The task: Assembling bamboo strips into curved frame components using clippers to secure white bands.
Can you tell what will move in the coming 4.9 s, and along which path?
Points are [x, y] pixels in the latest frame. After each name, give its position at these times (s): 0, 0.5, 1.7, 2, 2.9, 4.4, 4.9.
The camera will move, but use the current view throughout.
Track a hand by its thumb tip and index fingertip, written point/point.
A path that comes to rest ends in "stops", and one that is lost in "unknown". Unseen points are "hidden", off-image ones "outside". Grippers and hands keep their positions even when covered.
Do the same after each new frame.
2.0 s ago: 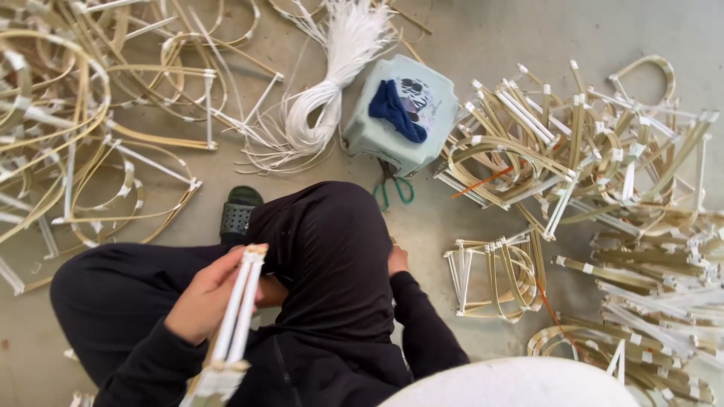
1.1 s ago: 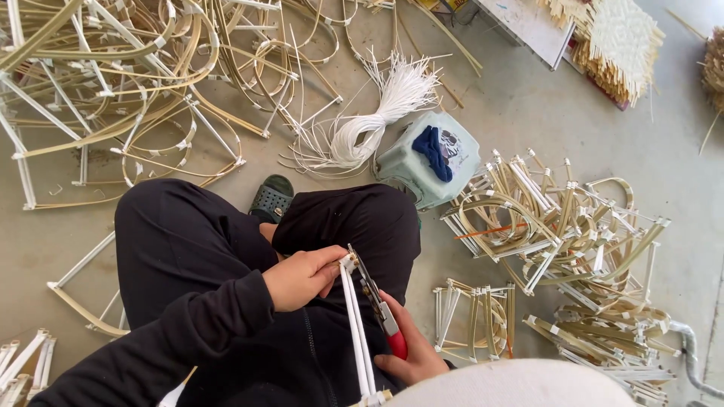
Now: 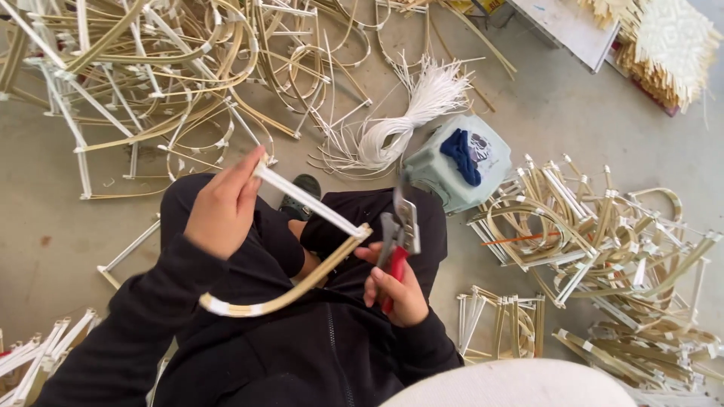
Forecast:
red-handled clippers: [396, 243] [372, 238] [374, 315] [374, 329] stops
curved bamboo frame with white bands: [296, 249] [311, 300] [320, 227] [234, 129] hidden hidden hidden
curved bamboo frame with white bands: hidden hidden hidden hidden [427, 320] [309, 248] [326, 215]
left hand: [258, 183]/[264, 150] [327, 239]/[334, 225] [275, 174]/[283, 161] [194, 120]/[192, 120] [204, 194]/[204, 190] [298, 238]/[312, 230] [311, 243]/[329, 243]
right hand: [376, 274]/[376, 250] [358, 297]/[351, 245] unknown

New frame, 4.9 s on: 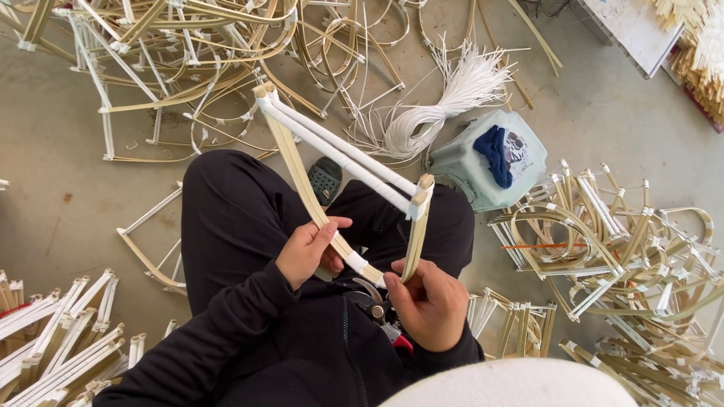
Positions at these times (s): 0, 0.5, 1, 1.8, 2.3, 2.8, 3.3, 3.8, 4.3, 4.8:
curved bamboo frame with white bands: [351, 198] [356, 154] [382, 176] [396, 186] [368, 161] [393, 191] [377, 191] [349, 253] [359, 149] [414, 205]
dark blue cloth: [493, 154] [493, 154] [415, 160] [342, 202] [358, 220] [375, 177] [347, 193] [340, 211] [349, 233] [375, 210]
left hand: [331, 226]/[349, 227] [334, 208]/[333, 189] [354, 221]/[365, 206] [339, 234]/[356, 217] [332, 218]/[349, 193] [340, 231]/[354, 221] [343, 231]/[353, 229] [344, 238]/[352, 233] [314, 160]/[315, 145] [321, 220]/[332, 198]
right hand: [384, 273]/[396, 262] [484, 180]/[481, 170] [435, 179]/[427, 162] [410, 172]/[417, 136] [380, 235]/[364, 222] [373, 190]/[379, 187] [357, 201]/[363, 203] [355, 204]/[350, 193] [358, 216]/[355, 208] [396, 175]/[385, 177]

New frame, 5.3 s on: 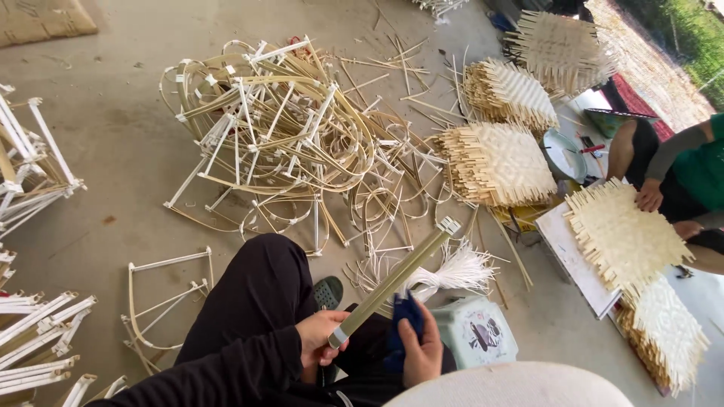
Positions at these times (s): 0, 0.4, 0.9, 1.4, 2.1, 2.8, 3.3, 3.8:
curved bamboo frame with white bands: [394, 283] [422, 335] [407, 336] [365, 317] [312, 363] [308, 340] [287, 333] [294, 343]
dark blue cloth: [405, 322] [398, 319] [418, 331] [413, 338] [502, 340] [492, 315] stops
left hand: [352, 341]/[363, 335] [357, 346]/[364, 344] [348, 366]/[367, 360] [334, 267]/[347, 267] [334, 278]/[354, 269] [361, 261]/[365, 266] [346, 360]/[365, 340] [352, 392]/[359, 377]
right hand: [398, 320]/[407, 305] [398, 311]/[413, 308] [412, 316]/[413, 320] [403, 331]/[405, 336] [494, 357]/[506, 358] outside/[365, 401] [370, 361]/[365, 387] [373, 403]/outside

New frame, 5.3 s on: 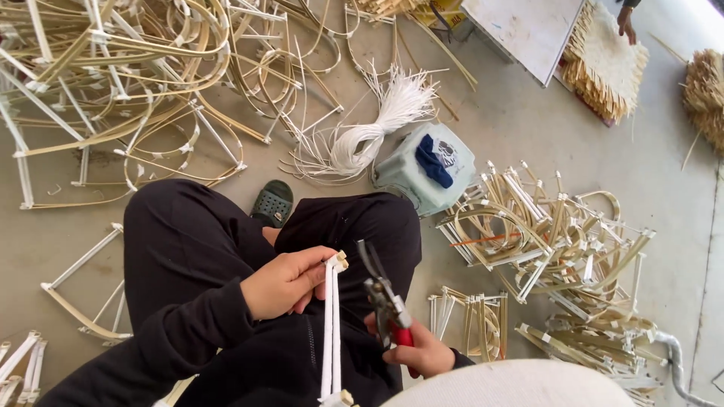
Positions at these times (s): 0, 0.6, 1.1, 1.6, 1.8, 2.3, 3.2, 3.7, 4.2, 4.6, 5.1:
red-handled clippers: [387, 303] [375, 303] [353, 294] [332, 285] [348, 326] [348, 326] [348, 326] [348, 326] [348, 326] [348, 326] [376, 342]
curved bamboo frame with white bands: [317, 356] [328, 362] [259, 225] hidden hidden hidden hidden hidden hidden hidden hidden
curved bamboo frame with white bands: hidden hidden hidden hidden hidden [467, 329] [449, 235] [350, 220] [328, 250] [266, 265] [238, 350]
left hand: [326, 265]/[344, 258] [346, 280]/[355, 281] [271, 165]/[276, 159] [198, 164]/[186, 150] [197, 183]/[187, 174] [161, 212]/[154, 205] [366, 245]/[368, 202] [301, 210]/[313, 204] [283, 188]/[291, 187] [248, 189]/[256, 193] [298, 264]/[303, 276]

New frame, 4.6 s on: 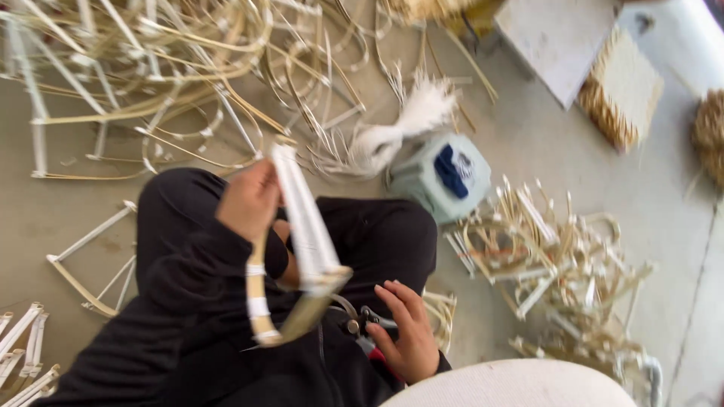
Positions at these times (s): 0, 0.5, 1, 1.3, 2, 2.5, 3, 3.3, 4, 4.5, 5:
red-handled clippers: [364, 328] [385, 338] [388, 329] [388, 323] [386, 282] [364, 239] [389, 303] [355, 335] [357, 347] [357, 347] [349, 326]
curved bamboo frame with white bands: [292, 254] [260, 334] [339, 355] [354, 360] [324, 335] [248, 295] [276, 337] [254, 305] [227, 289] [229, 302] [233, 286]
left hand: [281, 180]/[288, 185] [321, 256]/[324, 268] [353, 284]/[367, 290] [357, 291]/[367, 293] [343, 275]/[358, 268] [229, 246]/[253, 211] [323, 260]/[331, 266] [322, 228]/[329, 235] [294, 297]/[313, 270] [311, 330]/[311, 311] [307, 289]/[319, 270]
right hand: [374, 330]/[379, 298] [398, 370]/[399, 335] [385, 387]/[381, 323] [382, 374]/[385, 310] [381, 310]/[383, 293] [332, 275]/[339, 238] [383, 342]/[397, 292] [371, 360]/[382, 310] [327, 271]/[327, 291] [339, 321]/[349, 347] [361, 336]/[361, 312]

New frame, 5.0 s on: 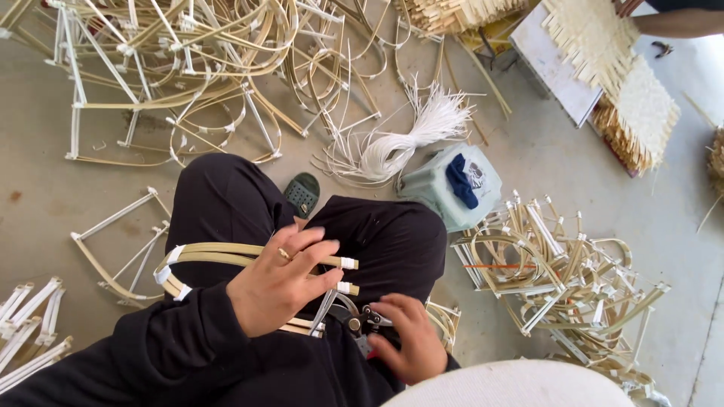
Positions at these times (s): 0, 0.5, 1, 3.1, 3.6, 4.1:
red-handled clippers: [365, 326] [389, 310] [400, 323] hidden [334, 318] [334, 318]
curved bamboo frame with white bands: [255, 277] [295, 284] [312, 347] [368, 305] [327, 81] [348, 171]
left hand: [326, 286]/[339, 267] [320, 186]/[330, 164] [355, 274]/[369, 279] [357, 291]/[364, 294] [225, 5]/outside [315, 81]/[316, 38]
right hand: [371, 337]/[372, 314] [392, 340]/[401, 309] [384, 376]/[386, 310] unknown

